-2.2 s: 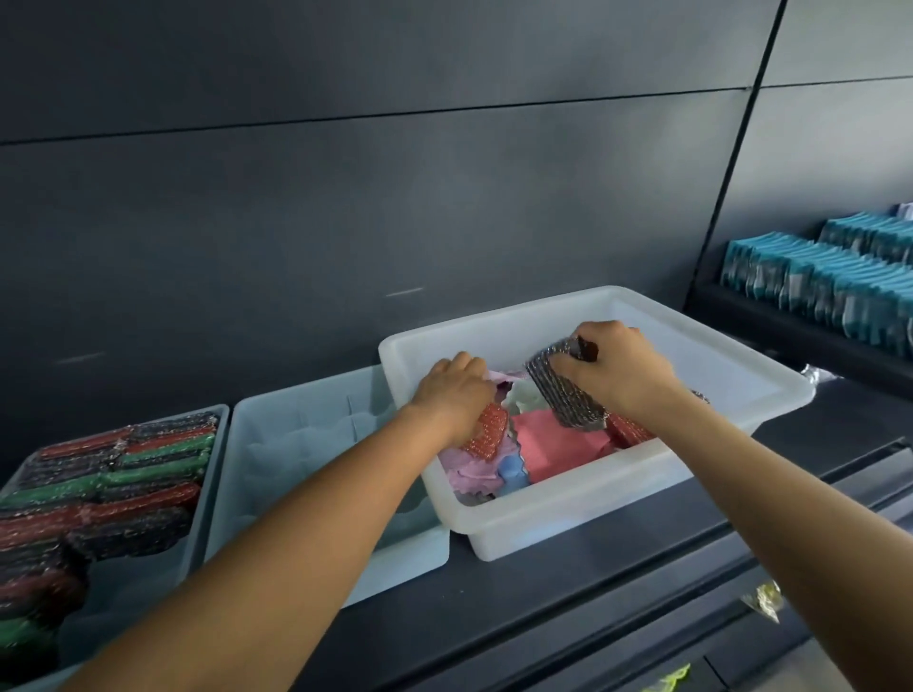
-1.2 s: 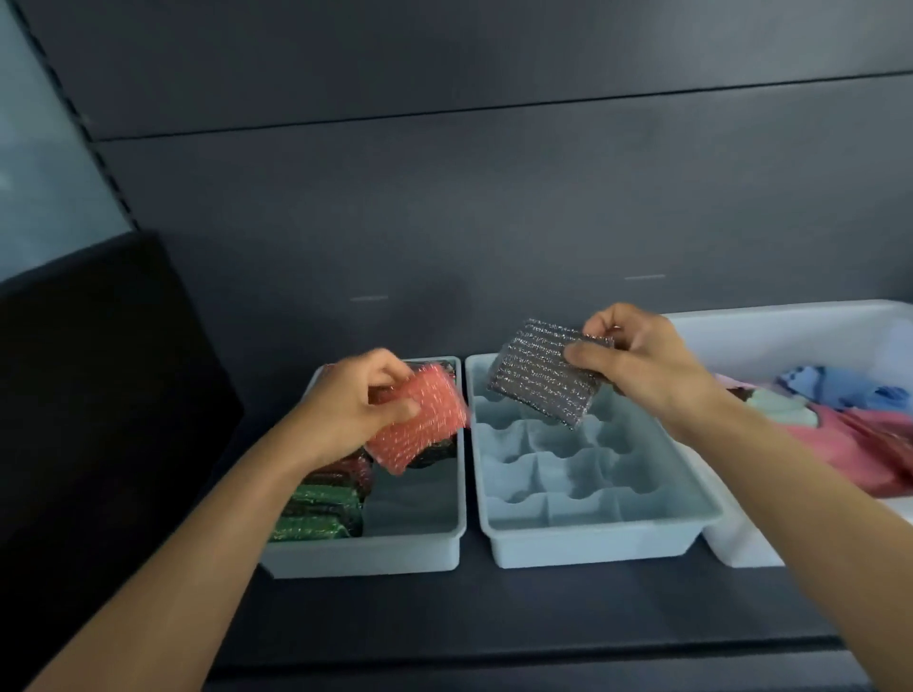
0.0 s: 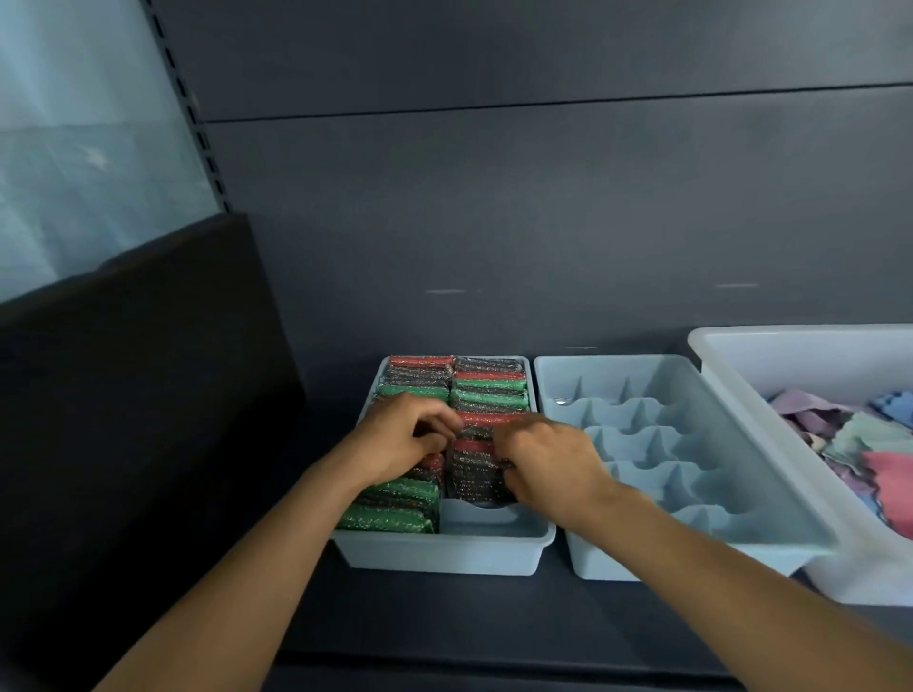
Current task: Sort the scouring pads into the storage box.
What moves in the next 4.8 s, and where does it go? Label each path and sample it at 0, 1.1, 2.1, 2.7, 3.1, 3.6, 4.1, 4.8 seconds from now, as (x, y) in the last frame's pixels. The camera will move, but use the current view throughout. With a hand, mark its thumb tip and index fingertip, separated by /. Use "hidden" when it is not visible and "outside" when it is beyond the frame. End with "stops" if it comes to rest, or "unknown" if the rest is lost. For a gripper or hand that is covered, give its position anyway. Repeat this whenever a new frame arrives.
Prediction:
black scouring pad: (476, 478) (497, 480) (497, 480) (497, 480) (497, 480) hidden hidden hidden
red scouring pad: outside outside (889, 376) (508, 349) (409, 364) (427, 388) (488, 494) (480, 495)
black scouring pad: hidden hidden outside (650, 343) (498, 450) (487, 484) hidden hidden
left hand: (446, 444)/(464, 428) outside (847, 368)/(838, 335) (489, 358)/(469, 314) (390, 374)/(355, 325) (408, 404)/(389, 349) (427, 490)/(462, 428) (665, 417)/(680, 380)
right hand: (517, 456)/(499, 441) outside outside (666, 360)/(693, 360) (537, 458)/(540, 453) (486, 459)/(502, 433) (510, 486)/(506, 468) (725, 396)/(722, 382)

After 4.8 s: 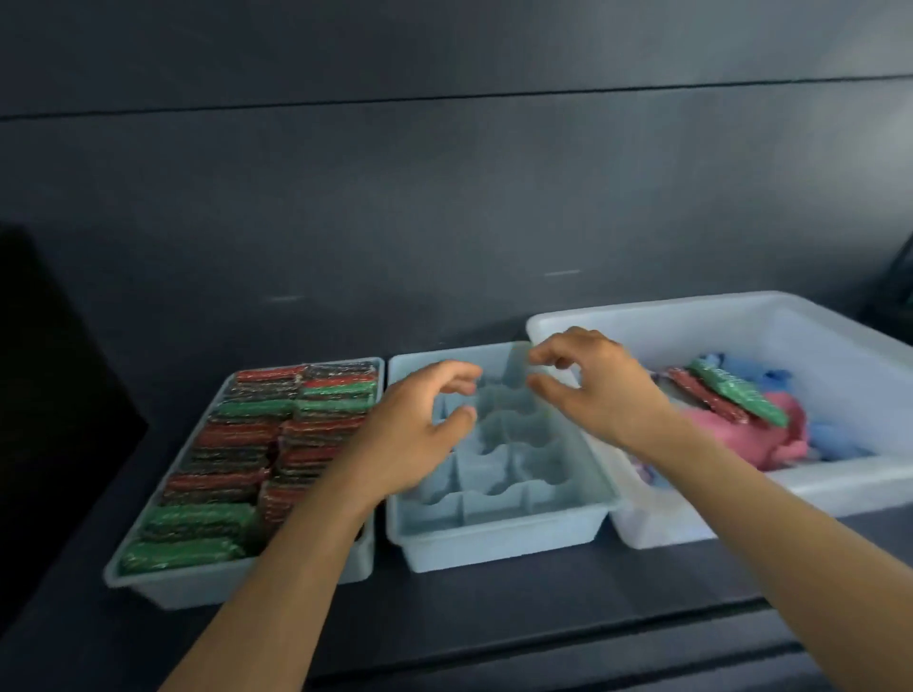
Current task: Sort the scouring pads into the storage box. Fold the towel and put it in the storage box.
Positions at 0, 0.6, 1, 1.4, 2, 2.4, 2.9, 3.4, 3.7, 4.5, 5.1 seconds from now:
red scouring pad: (706, 395) (695, 357) (596, 314) (399, 356) (328, 514) (317, 509) stops
green scouring pad: (739, 392) (733, 348) (652, 348) (547, 343) (394, 367) (300, 471) (305, 510) (280, 527) (293, 534) (339, 518) (339, 518)
pink towel: (742, 435) (742, 435) (742, 435) (742, 435) (742, 435) (742, 435) (742, 435) (742, 435) (742, 435) (742, 435) (746, 409)
left hand: (469, 406)/(483, 370) (660, 394)/(661, 358) (598, 339)/(581, 322) (390, 368)/(388, 344) (317, 506)/(332, 470) (291, 520)/(303, 470) (278, 519)/(298, 480) (264, 520)/(295, 482) (266, 518)/(301, 493) (598, 408)/(599, 377) (646, 385)/(638, 354)
right hand: (528, 380)/(528, 366) (714, 359)/(724, 353) (645, 310)/(630, 323) (552, 283)/(565, 321) (412, 330)/(422, 339) (345, 459)/(305, 407) (331, 529)/(361, 482) (316, 498)/(312, 483) (332, 512)/(324, 494) (640, 389)/(636, 389) (686, 341)/(693, 350)

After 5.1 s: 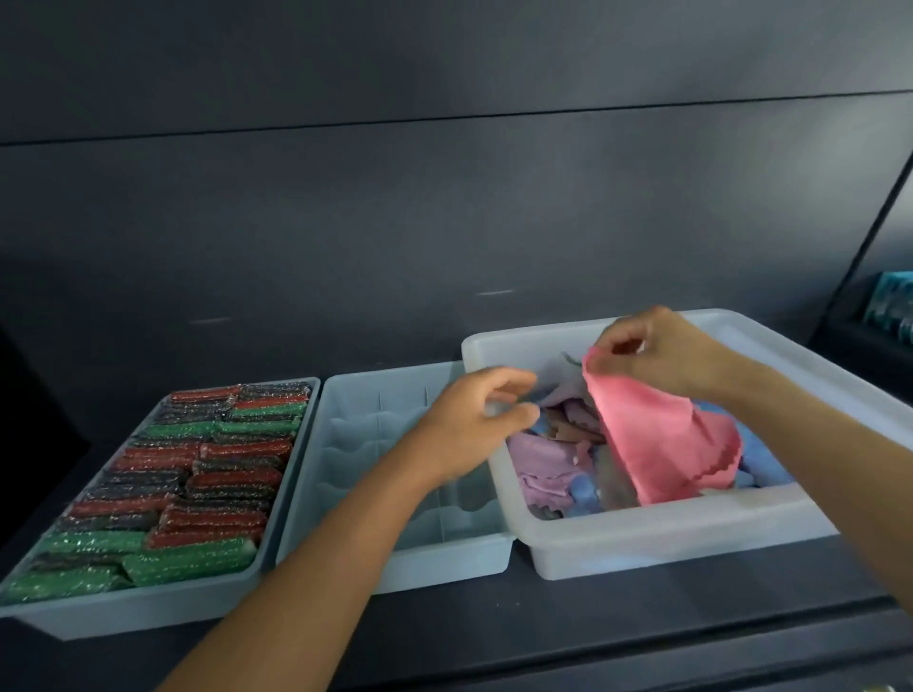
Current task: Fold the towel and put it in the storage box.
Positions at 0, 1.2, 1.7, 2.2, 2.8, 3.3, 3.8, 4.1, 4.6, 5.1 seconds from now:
pink towel: (660, 432) (391, 299) (343, 375) (352, 352) (366, 373) (349, 352) (375, 325) (368, 343) (353, 351) (350, 333)
left hand: (539, 411)/(538, 378) (270, 245)/(274, 239) (299, 251)/(303, 250) (301, 317)/(312, 270) (291, 299)/(305, 291) (286, 234)/(302, 236) (266, 387)/(298, 386) (225, 325)/(230, 319) (221, 361)/(220, 315) (210, 325)/(233, 318)
right hand: (591, 364)/(595, 373) (483, 149)/(491, 166) (307, 235)/(307, 267) (348, 254)/(337, 269) (379, 263)/(368, 272) (289, 239)/(331, 257) (369, 190)/(416, 223) (428, 262)/(445, 270) (438, 327)/(418, 297) (424, 299)/(418, 301)

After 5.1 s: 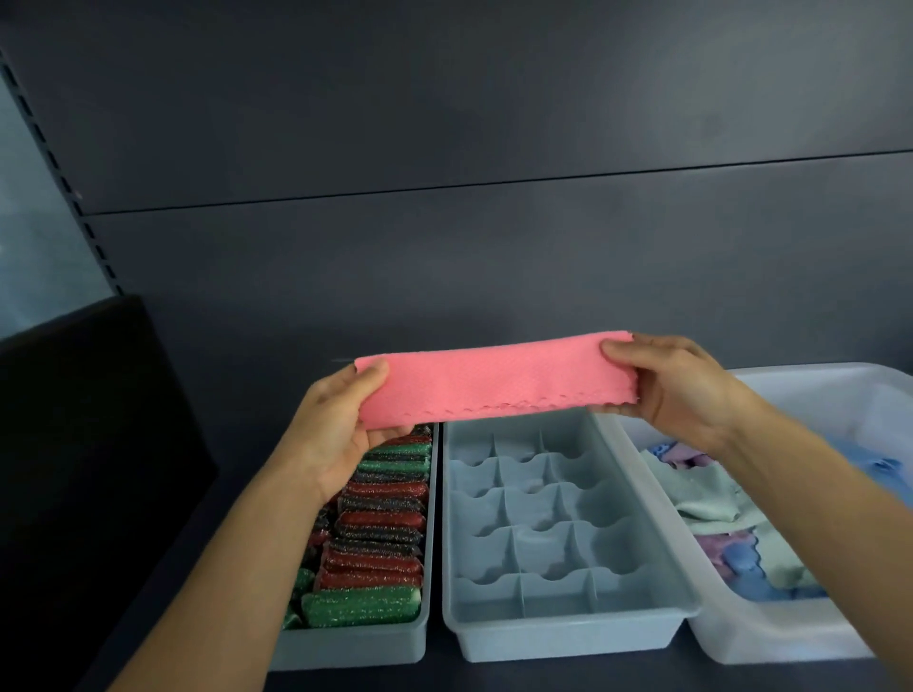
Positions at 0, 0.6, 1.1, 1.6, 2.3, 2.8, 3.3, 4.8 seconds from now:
pink towel: (495, 380) (504, 377) (508, 378) (518, 334) (507, 381) (506, 404) (497, 396) (470, 458)
left hand: (387, 371)/(402, 365) (497, 323)/(501, 350) (503, 361)/(506, 322) (535, 382)/(532, 370) (505, 362)/(499, 343) (495, 389)/(507, 382) (476, 394)/(487, 371) (464, 463)/(459, 414)
right hand: (597, 353)/(582, 354) (511, 314)/(523, 352) (520, 363)/(523, 324) (522, 313)/(527, 315) (521, 362)/(503, 344) (539, 378)/(500, 363) (511, 391)/(497, 369) (467, 445)/(467, 436)

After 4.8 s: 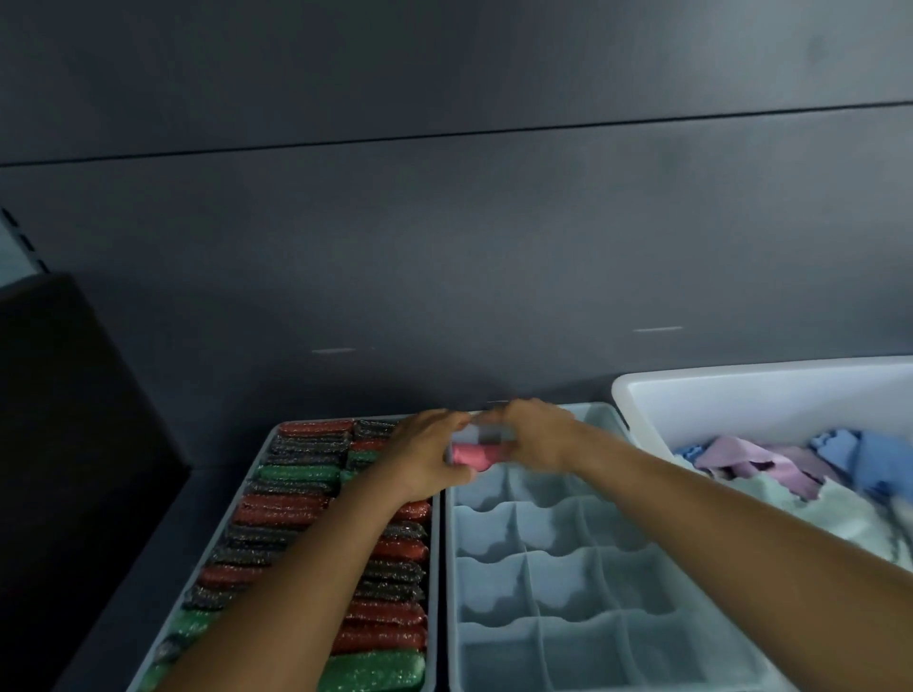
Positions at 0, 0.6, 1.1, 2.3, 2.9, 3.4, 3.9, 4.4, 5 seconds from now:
pale green towel: (778, 499) (772, 536) outside (560, 459) (572, 499) (644, 579) (646, 551) (617, 555) (596, 560)
left hand: (476, 471)/(468, 412) (724, 483)/(697, 441) (769, 387)/(756, 378) (458, 278)/(482, 279) (526, 336)/(529, 331) (567, 382)/(610, 337) (550, 338)/(525, 353) (523, 354)/(548, 341) (500, 366)/(506, 342)
right hand: (479, 453)/(479, 440) (771, 554)/(689, 480) (780, 346)/(778, 347) (611, 454)/(603, 445) (570, 338)/(574, 350) (591, 317)/(591, 332) (687, 269)/(657, 274) (634, 382)/(588, 369) (631, 342)/(616, 383)

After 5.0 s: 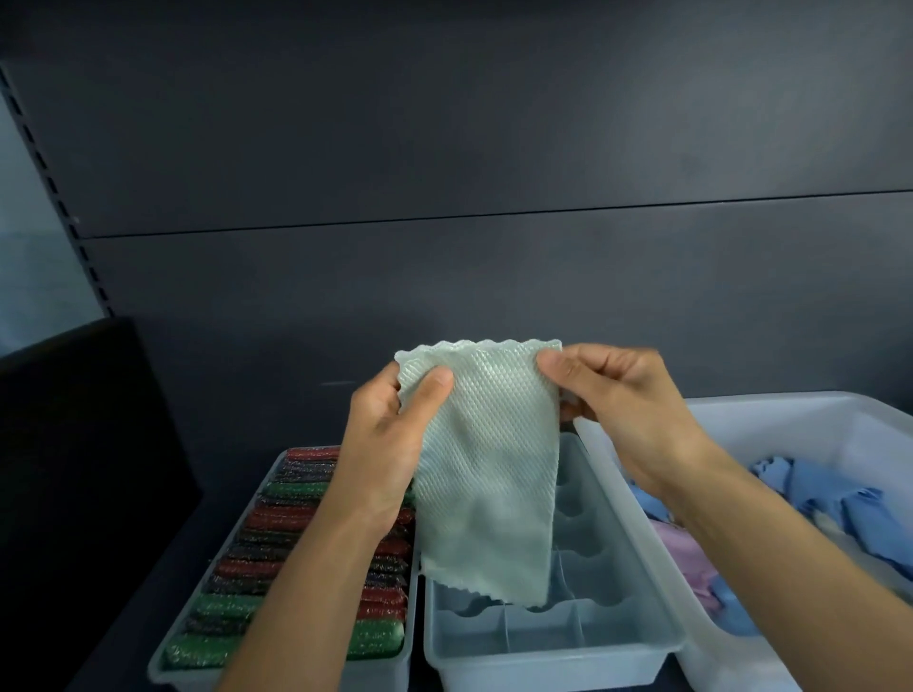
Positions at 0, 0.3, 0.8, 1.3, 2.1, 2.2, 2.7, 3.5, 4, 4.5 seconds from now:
pale green towel: (488, 464) (551, 445) (506, 444) (516, 437) (529, 439) (522, 449) (503, 451) (525, 434) (519, 455) (497, 429)
left hand: (452, 372)/(459, 358) (485, 386)/(485, 378) (470, 334)/(463, 345) (453, 302)/(473, 304) (516, 417)/(534, 451) (505, 407)/(530, 435) (486, 399)/(500, 409) (511, 402)/(516, 399) (512, 434)/(524, 433) (469, 425)/(490, 410)
right hand: (541, 356)/(532, 384) (564, 319)/(540, 343) (550, 319)/(558, 339) (512, 319)/(528, 317) (544, 330)/(551, 321) (532, 375)/(541, 359) (567, 489)/(525, 473) (520, 408)/(508, 401) (542, 422)/(511, 418) (514, 423)/(499, 412)

